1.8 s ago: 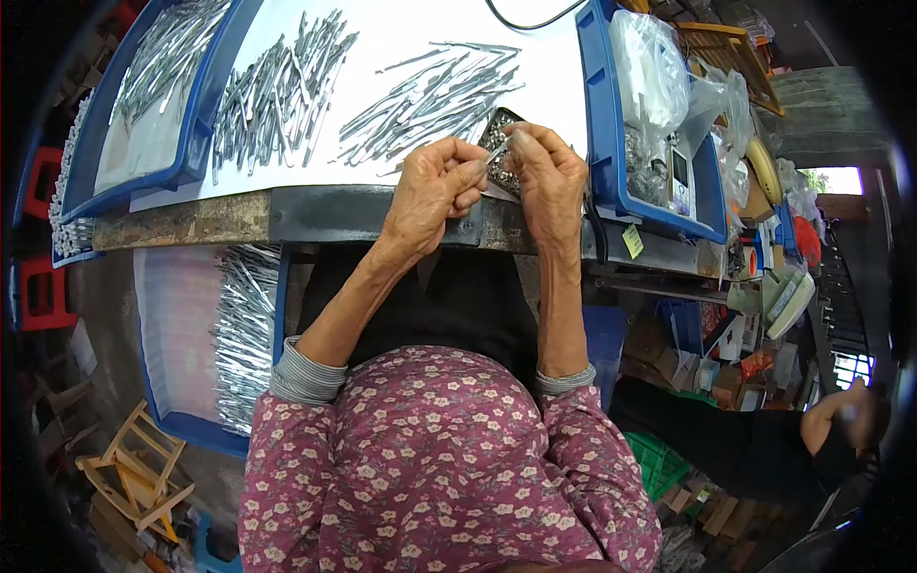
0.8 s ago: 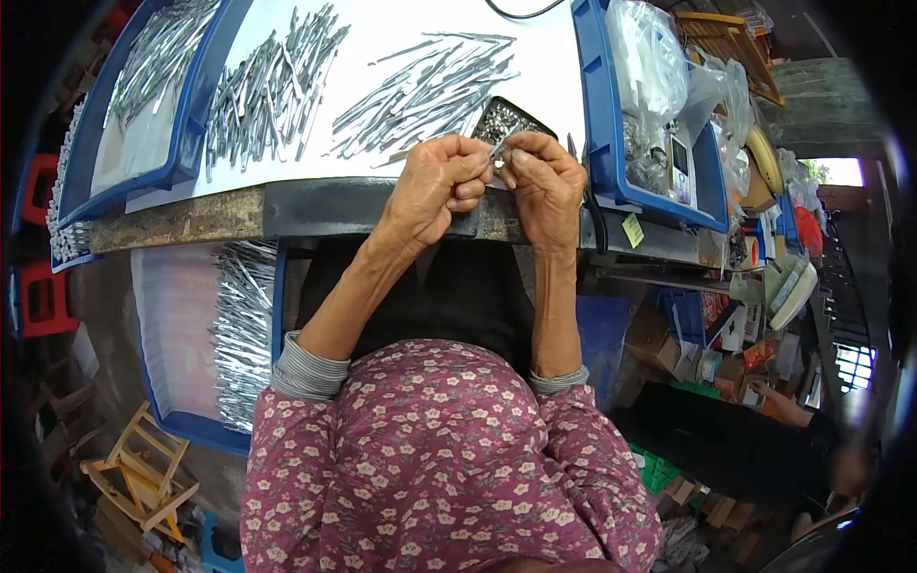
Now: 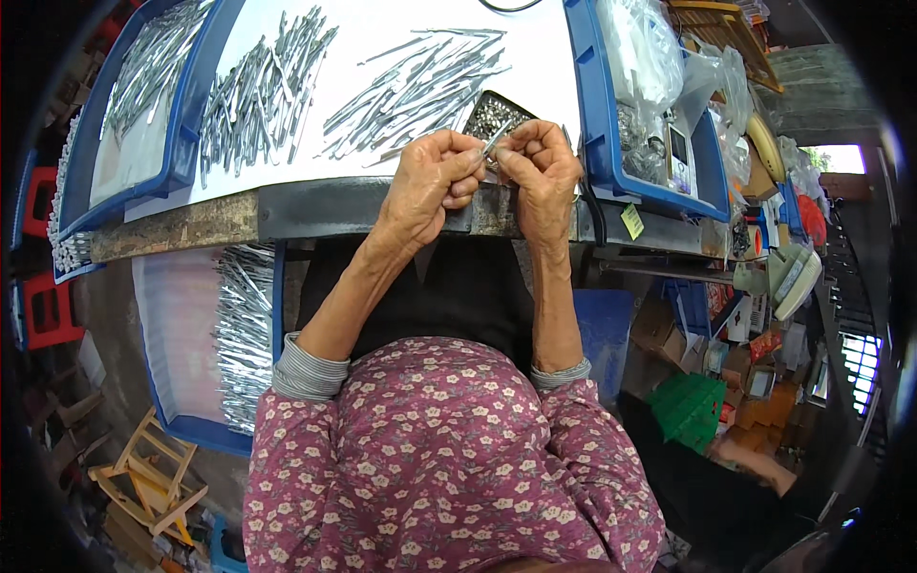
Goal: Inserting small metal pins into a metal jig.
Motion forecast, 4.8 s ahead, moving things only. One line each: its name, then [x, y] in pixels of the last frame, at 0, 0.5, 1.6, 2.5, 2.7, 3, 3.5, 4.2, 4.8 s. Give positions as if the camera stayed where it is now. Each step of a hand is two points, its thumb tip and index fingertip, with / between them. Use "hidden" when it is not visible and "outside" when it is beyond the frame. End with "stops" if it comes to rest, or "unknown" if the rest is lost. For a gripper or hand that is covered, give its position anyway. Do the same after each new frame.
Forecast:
thin silver-gray strip: [487, 146] [484, 148] [481, 146] [481, 155] [481, 154] [485, 152] [489, 152] [465, 140] [460, 141]
left hand: [479, 151]/[481, 153] [481, 155]/[481, 155] [475, 160]/[475, 160] [474, 163]/[474, 165] [474, 163]/[473, 164] [477, 158]/[477, 161] [475, 157]/[475, 157] [458, 152]/[458, 147] [447, 152]/[452, 145]
right hand: [504, 150]/[514, 136] [499, 149]/[512, 139] [493, 149]/[508, 139] [500, 156]/[512, 134] [497, 158]/[512, 137] [498, 154]/[515, 134] [506, 151]/[513, 126] [500, 142]/[499, 137] [488, 138]/[495, 134]

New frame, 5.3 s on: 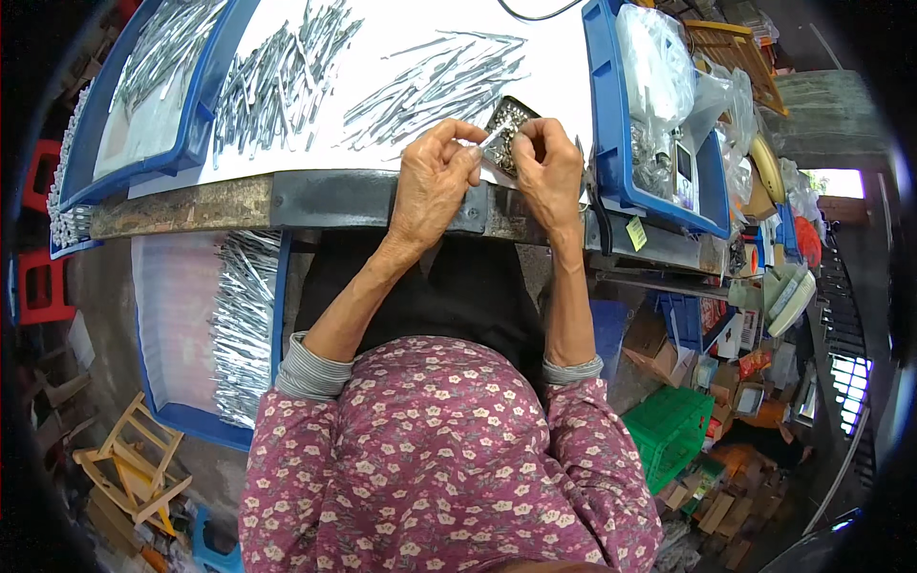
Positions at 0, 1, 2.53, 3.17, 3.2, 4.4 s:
left hand: [476, 153]/[485, 146] [483, 148]/[491, 142] [491, 146]/[496, 136] [487, 135]/[496, 132] [487, 135]/[496, 133] [500, 146]/[507, 141]
right hand: [519, 140]/[522, 138] [503, 143]/[511, 134] [509, 140]/[523, 120] [510, 132]/[512, 124] [508, 132]/[513, 124] [520, 131]/[536, 111]

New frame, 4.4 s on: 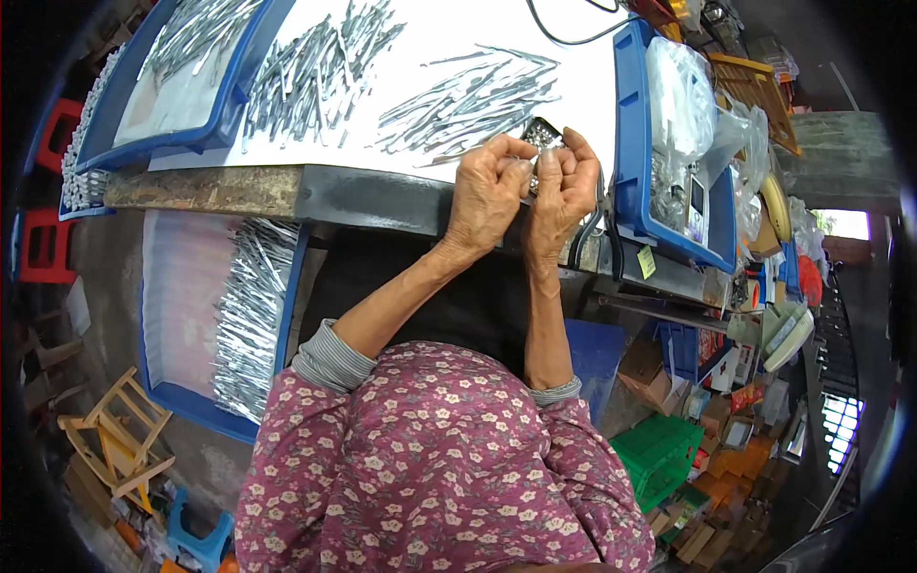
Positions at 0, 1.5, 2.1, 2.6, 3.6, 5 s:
thin silver-gray strip: [534, 160] [428, 28] [417, 35] stops
thin silver-gray strip: [456, 59] [456, 59] [456, 59] [457, 58] [488, 154] [530, 156]
left hand: [528, 166]/[534, 161] [432, 61]/[432, 55] [431, 59]/[431, 53] [440, 53]/[432, 51] [472, 114]/[469, 116] [526, 149]/[512, 161]
right hand: [548, 153]/[564, 135] [561, 181]/[560, 172] [529, 169]/[531, 164] [529, 166]/[529, 163] [541, 164]/[546, 167] [541, 166]/[541, 163]

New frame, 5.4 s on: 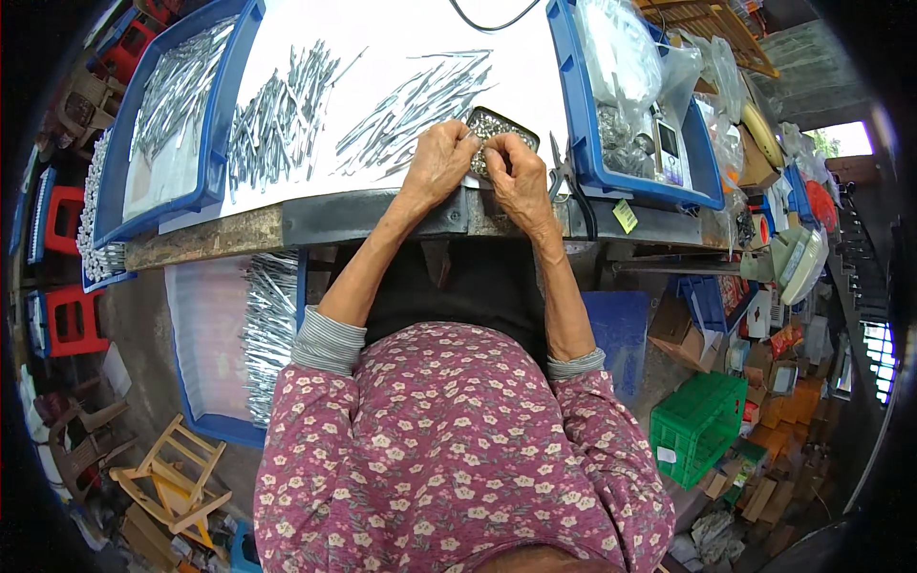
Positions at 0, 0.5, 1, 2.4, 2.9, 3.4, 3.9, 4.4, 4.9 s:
thin silver-gray strip: [477, 145] [469, 164] [495, 157] [491, 160] [490, 165] [490, 164] [463, 148] stops
left hand: [473, 141]/[463, 151] [480, 157]/[493, 153] [488, 156]/[503, 149] [488, 170]/[484, 174] [486, 173]/[482, 177] [479, 166]/[476, 166] [454, 153]/[461, 161] [453, 164]/[449, 160] [446, 162]/[451, 156]
right hand: [490, 150]/[490, 148] [502, 155]/[499, 158] [513, 158]/[509, 161] [503, 167]/[502, 171] [500, 170]/[499, 174] [505, 166]/[495, 169] [499, 148]/[497, 144] [477, 147]/[478, 140] [488, 146]/[489, 141]

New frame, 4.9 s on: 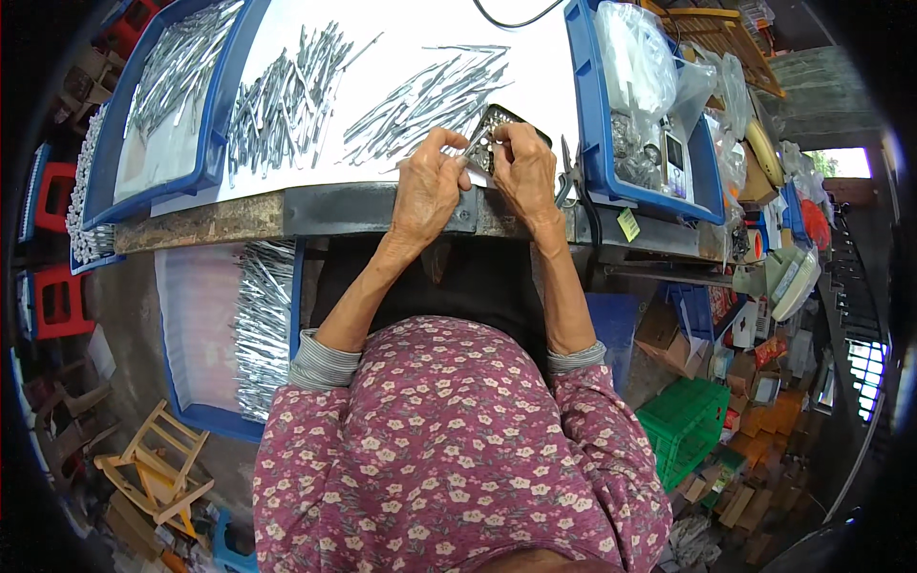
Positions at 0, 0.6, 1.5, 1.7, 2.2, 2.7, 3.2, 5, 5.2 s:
thin silver-gray strip: [473, 145] [474, 142] [500, 144] stops
left hand: [459, 159]/[464, 152] [459, 158]/[465, 153] [498, 148]/[499, 144] [499, 149]/[502, 146] [493, 151]/[496, 143] stops
right hand: [499, 145]/[502, 139] [488, 141]/[498, 143] [505, 156]/[499, 162] [510, 156]/[504, 167] [512, 150]/[506, 153] [508, 149]/[503, 151] [504, 153]/[506, 150] [509, 141]/[497, 162] [506, 141]/[497, 161]

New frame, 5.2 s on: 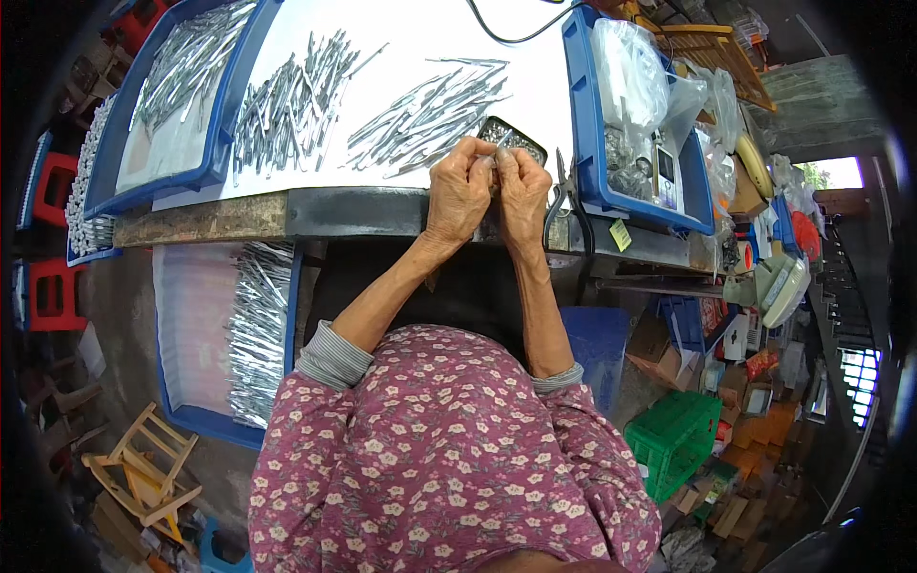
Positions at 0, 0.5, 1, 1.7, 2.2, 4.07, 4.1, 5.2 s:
right hand: [503, 151]/[494, 171] [491, 160]/[484, 164] [507, 158]/[505, 155] [496, 156]/[505, 148] [498, 161]/[508, 151] [508, 146]/[501, 140] [504, 146]/[500, 139] [510, 143]/[521, 130]

